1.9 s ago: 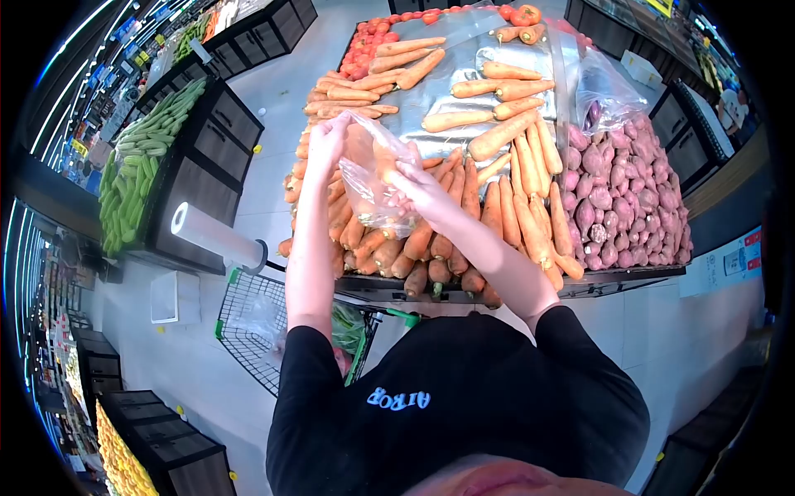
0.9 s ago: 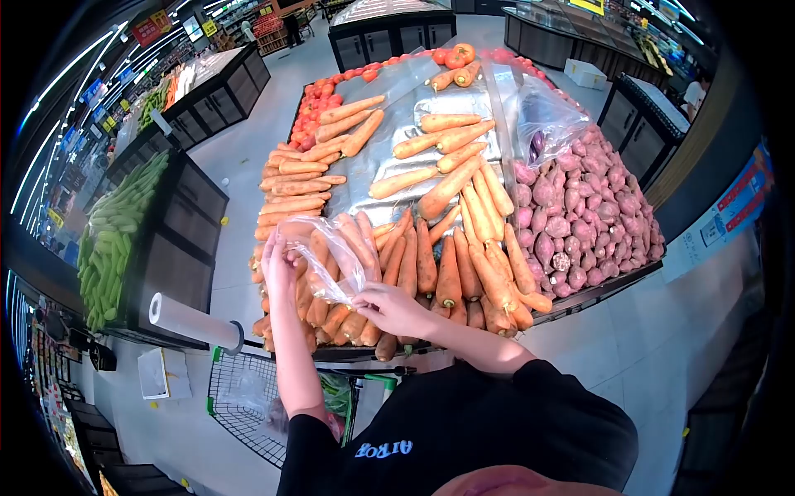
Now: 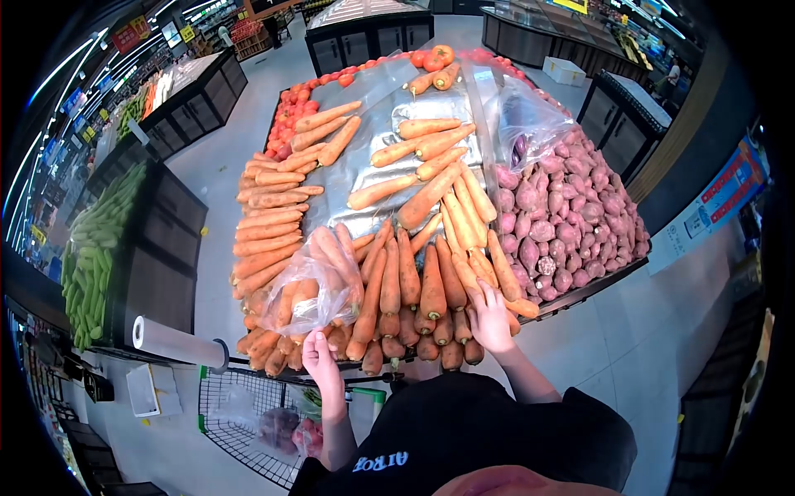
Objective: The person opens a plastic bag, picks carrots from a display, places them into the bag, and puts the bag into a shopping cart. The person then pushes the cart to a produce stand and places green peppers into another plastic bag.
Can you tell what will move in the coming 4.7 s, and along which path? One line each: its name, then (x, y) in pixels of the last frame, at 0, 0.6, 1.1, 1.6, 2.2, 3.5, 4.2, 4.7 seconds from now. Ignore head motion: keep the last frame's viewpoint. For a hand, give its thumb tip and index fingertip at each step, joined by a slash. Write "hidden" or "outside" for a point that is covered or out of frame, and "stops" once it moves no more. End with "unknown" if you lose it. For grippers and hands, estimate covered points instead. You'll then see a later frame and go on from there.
clear plastic bag: (311, 289) (312, 289) (312, 289) (312, 289) (312, 289) (307, 264) stops
tapered orange carrot: (483, 269) (484, 273) (419, 312) (423, 315) (436, 295) (329, 318) (328, 280) (328, 280)
left hand: (317, 333)/(323, 328) (337, 331)/(363, 350) (400, 327)/(379, 293) (396, 331)/(384, 306) (381, 325)/(402, 320) (264, 214)/(258, 230) (261, 209)/(262, 219) (317, 353)/(330, 371)
right hand: (470, 312)/(472, 287) (493, 285)/(509, 272) (466, 329)/(464, 296) (480, 291)/(463, 301) (421, 328)/(426, 292) (348, 332)/(339, 344) (347, 335)/(341, 303) (470, 311)/(471, 306)

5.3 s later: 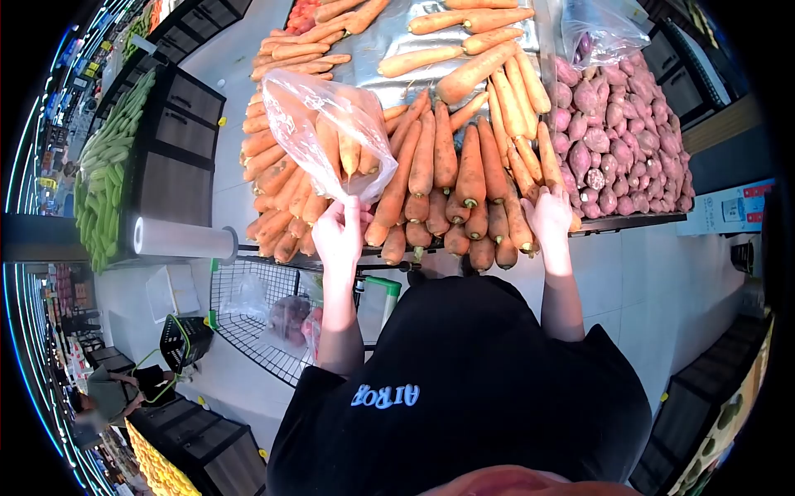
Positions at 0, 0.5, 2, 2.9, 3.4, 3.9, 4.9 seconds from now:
dark-spotted orange carrot: (528, 160) (529, 169) (436, 216) (395, 180) (343, 142) (343, 153) (343, 153)
left hand: (354, 195)/(362, 206) (341, 197)/(341, 217) (401, 218)/(386, 195) (328, 185)/(346, 208) (321, 185)/(329, 201) (320, 188)/(332, 208) (403, 230)/(400, 251)
right hand: (525, 202)/(543, 195) (533, 191)/(549, 186) (490, 222)/(487, 211) (464, 202)/(452, 238) (362, 150)/(351, 179) (412, 208)/(400, 207) (451, 206)/(480, 170)

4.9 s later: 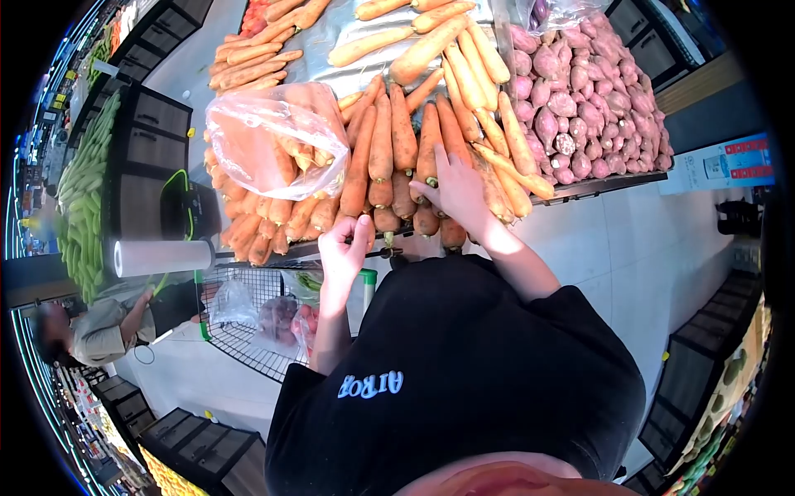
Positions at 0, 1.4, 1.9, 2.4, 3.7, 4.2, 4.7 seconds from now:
clear plastic bag: (278, 140) (278, 140) (278, 140) (270, 142) (266, 138) (260, 138) (270, 149)
large thick orange carrot: (453, 136) (410, 188) (406, 192) (412, 158) (256, 152) (261, 147) (242, 158)
left hand: (364, 218)/(365, 239) (364, 209)/(347, 182) (370, 205)/(352, 184) (287, 202)/(308, 214) (256, 185)/(277, 194) (255, 186)/(274, 205) (219, 184)/(231, 200)
right hand: (413, 188)/(440, 147) (468, 200)/(463, 151) (478, 169)/(453, 183) (489, 163)/(479, 129) (263, 180)/(246, 143) (279, 180)/(239, 150) (311, 157)/(304, 151)

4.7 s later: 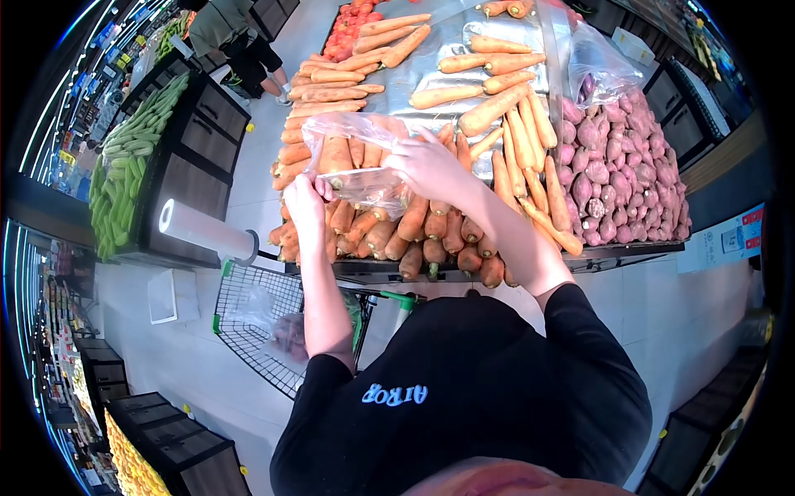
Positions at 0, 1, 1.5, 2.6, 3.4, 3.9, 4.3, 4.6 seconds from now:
clear plastic bag: (356, 159) (373, 149) (372, 151) (397, 160) (386, 137) (379, 159) (314, 318) (283, 349)
wire shopping cart with green trim: (276, 320) (276, 320) (276, 320) (303, 339) (304, 324) (305, 325) (301, 329) (302, 332)
left hand: (308, 172)/(316, 188) (407, 174)/(388, 158) (397, 137)/(389, 164) (381, 345)/(385, 358) (355, 410)/(361, 416) (351, 415)/(358, 421) (355, 414)/(363, 420) (363, 416)/(369, 421)
right hand: (396, 173)/(390, 166) (423, 163)/(425, 159) (421, 163)/(421, 157) (386, 129)/(394, 142) (353, 42)/(349, 55) (325, 108)/(316, 92) (232, 302)/(242, 308) (259, 332)/(272, 334)

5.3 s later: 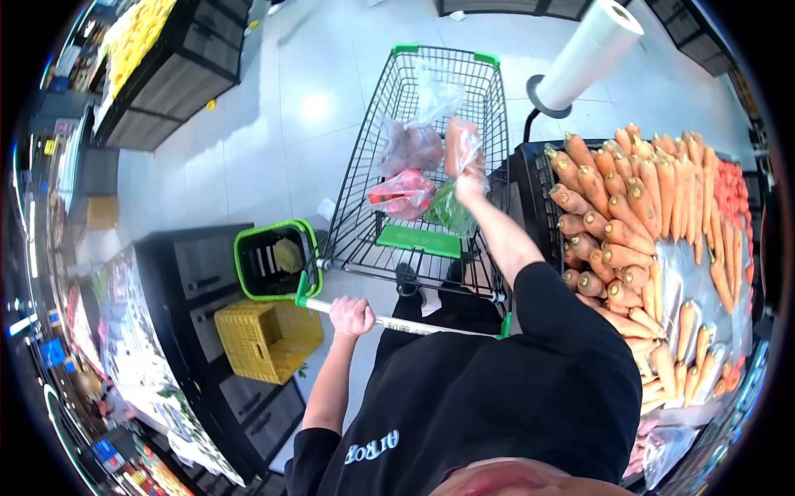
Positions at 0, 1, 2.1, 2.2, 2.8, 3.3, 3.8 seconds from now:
clear plastic bag: (463, 149) (651, 182) stops
wire shopping cart with green trim: (425, 159) (387, 114) (480, 9) outside outside outside outside
left hand: (369, 306)/(362, 311) (332, 183)/(333, 180) (365, 55)/(365, 41) (409, 29)/(411, 9) outside (378, 34)/(370, 44) (424, 16)/(417, 26)
right hand: (459, 186)/(461, 185) (464, 247)/(470, 246) (463, 145)/(462, 144) (458, 96)/(464, 96) (453, 28)/(466, 36) (481, 44)/(476, 59) (524, 39)/(519, 51)

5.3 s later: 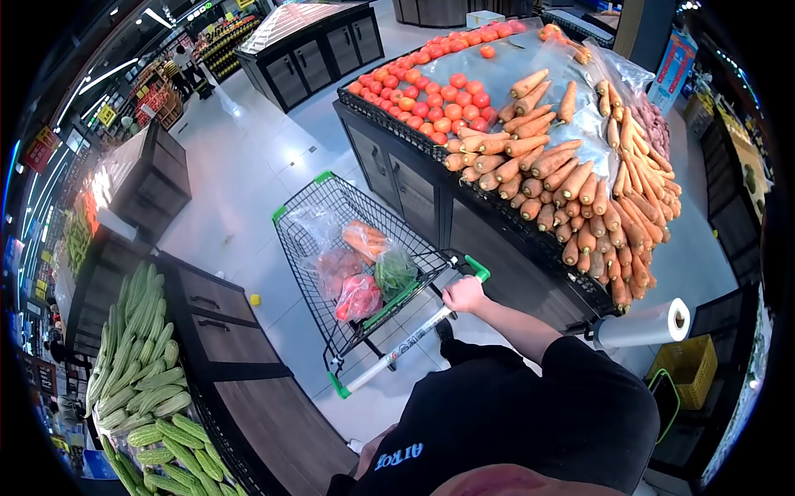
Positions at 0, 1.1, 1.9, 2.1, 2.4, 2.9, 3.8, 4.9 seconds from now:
wire shopping cart with green trim: (354, 260) (320, 187) (298, 156) (295, 140) (297, 124) (284, 111) (260, 104) (240, 89)
black smartphone: hidden (328, 305) (299, 264) (311, 282) (304, 251) (295, 201) hidden hidden
left hand: (386, 393)/(390, 397) (316, 307)/(337, 302) (290, 261)/(307, 264) (312, 277)/(319, 282) (297, 238)/(300, 244) (298, 197)/(303, 200) (255, 139)/(258, 144) (234, 108)/(234, 111)
right hand: (445, 292)/(456, 297) (378, 199)/(387, 204) (350, 161)/(356, 165) (344, 156)/(348, 159) (336, 146)/(342, 148) (312, 130)/(317, 132) (286, 109)/(290, 110) (266, 87)/(267, 87)

